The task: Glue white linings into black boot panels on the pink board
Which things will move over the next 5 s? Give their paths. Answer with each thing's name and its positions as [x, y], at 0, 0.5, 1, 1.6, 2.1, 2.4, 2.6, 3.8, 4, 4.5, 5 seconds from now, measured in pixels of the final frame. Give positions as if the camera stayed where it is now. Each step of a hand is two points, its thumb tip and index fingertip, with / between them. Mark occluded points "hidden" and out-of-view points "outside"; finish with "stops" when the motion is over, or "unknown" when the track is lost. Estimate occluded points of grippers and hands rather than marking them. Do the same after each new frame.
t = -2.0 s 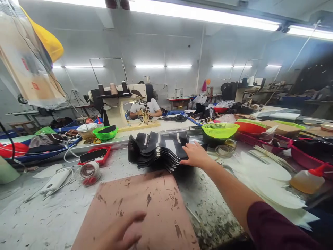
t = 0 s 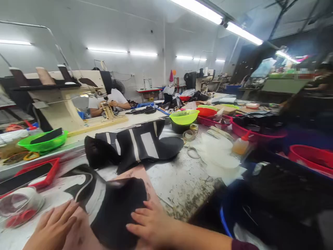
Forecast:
black boot panel with pale stripes: [99, 201] [100, 211] [102, 223] stops
white half-moon lining piece: hidden [216, 150] [208, 153] [193, 188] [257, 192] hidden hidden outside outside outside outside
white half-moon lining piece: hidden hidden [204, 152] [187, 188] [235, 184] [218, 166] [220, 174] [222, 177] stops
right hand: outside/[127, 229] [209, 162]/[206, 159] [225, 178]/[219, 167] [198, 195]/[194, 190] [275, 186]/[276, 190] unknown

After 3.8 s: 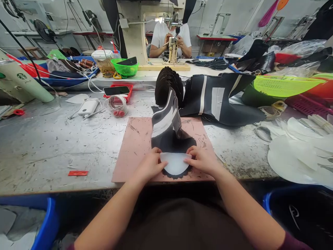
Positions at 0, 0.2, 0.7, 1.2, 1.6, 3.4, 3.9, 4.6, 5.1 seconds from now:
left hand: [166, 162]/[163, 165] [164, 162]/[162, 161] [166, 169]/[171, 159] [157, 157]/[160, 152] [165, 174]/[167, 156] unknown
right hand: [184, 160]/[190, 164] [185, 159]/[190, 162] [172, 169]/[168, 154] [189, 157]/[188, 140] [172, 171]/[171, 154] outside outside unknown

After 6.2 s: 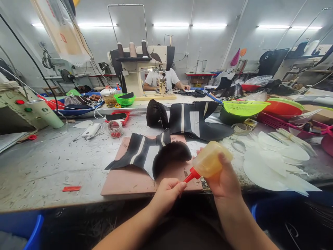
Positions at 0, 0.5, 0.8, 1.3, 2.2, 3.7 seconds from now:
yellow glue bottle with red nozzle: [209, 160] [212, 161] [211, 163] [205, 165] [209, 168] [207, 161]
left hand: [189, 181]/[178, 196] [185, 187]/[185, 200] [181, 186]/[181, 193] [183, 188]/[175, 196] [176, 177]/[177, 187] [162, 173]/[166, 180]
right hand: [221, 151]/[211, 146] [225, 152]/[213, 146] [222, 156]/[214, 148] [215, 153]/[205, 152] [219, 161]/[216, 150] [217, 152]/[210, 152]

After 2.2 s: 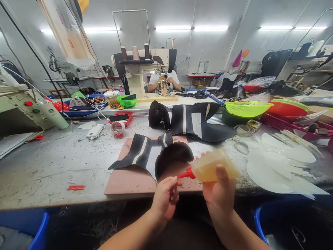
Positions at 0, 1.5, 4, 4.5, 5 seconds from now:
black boot panel with pale stripes: [155, 156] [155, 156] [153, 149] [157, 152] [154, 153]
white half-moon lining piece: hidden hidden hidden [170, 166] [145, 159]
yellow glue bottle with red nozzle: [211, 167] [209, 161] hidden [275, 164] [263, 163]
left hand: [178, 176]/[179, 186] [165, 172]/[168, 179] [165, 157]/[168, 150] [183, 172]/[176, 164] [167, 164]/[171, 158]
right hand: [221, 160]/[218, 150] [219, 152]/[212, 152] unknown

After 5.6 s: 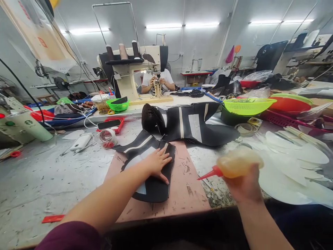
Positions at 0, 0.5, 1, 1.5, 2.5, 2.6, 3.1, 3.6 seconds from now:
white half-moon lining piece: [136, 179] [137, 175] [138, 172] stops
yellow glue bottle with red nozzle: [237, 163] [198, 140] [188, 135] [188, 137] [191, 143] [191, 142] [195, 155] [196, 162]
right hand: [257, 162]/[232, 154] [196, 141]/[200, 137] [184, 135]/[190, 132] [183, 139]/[193, 134] [186, 141]/[192, 140] [188, 142]/[194, 141] [191, 153]/[195, 151] [193, 162]/[198, 159]

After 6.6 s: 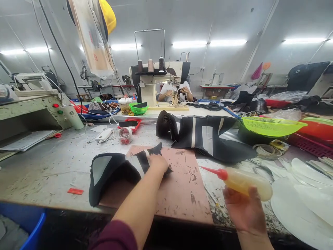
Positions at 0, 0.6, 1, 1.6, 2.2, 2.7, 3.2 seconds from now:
black boot panel with pale stripes: [129, 169] [143, 168] stops
white half-moon lining piece: [100, 167] [128, 146] stops
yellow glue bottle with red nozzle: [246, 184] [212, 168] [200, 166] [198, 167] [198, 169] [198, 184] [202, 192]
left hand: [169, 158]/[166, 152] [170, 184]/[172, 171] [170, 185]/[172, 171] [170, 184]/[172, 171] [167, 181]/[170, 173] stops
right hand: [252, 185]/[241, 173] [208, 169]/[213, 164] [191, 166]/[205, 164] [191, 166]/[201, 163] [194, 170]/[201, 166] [197, 184]/[201, 177] [200, 196]/[204, 185]

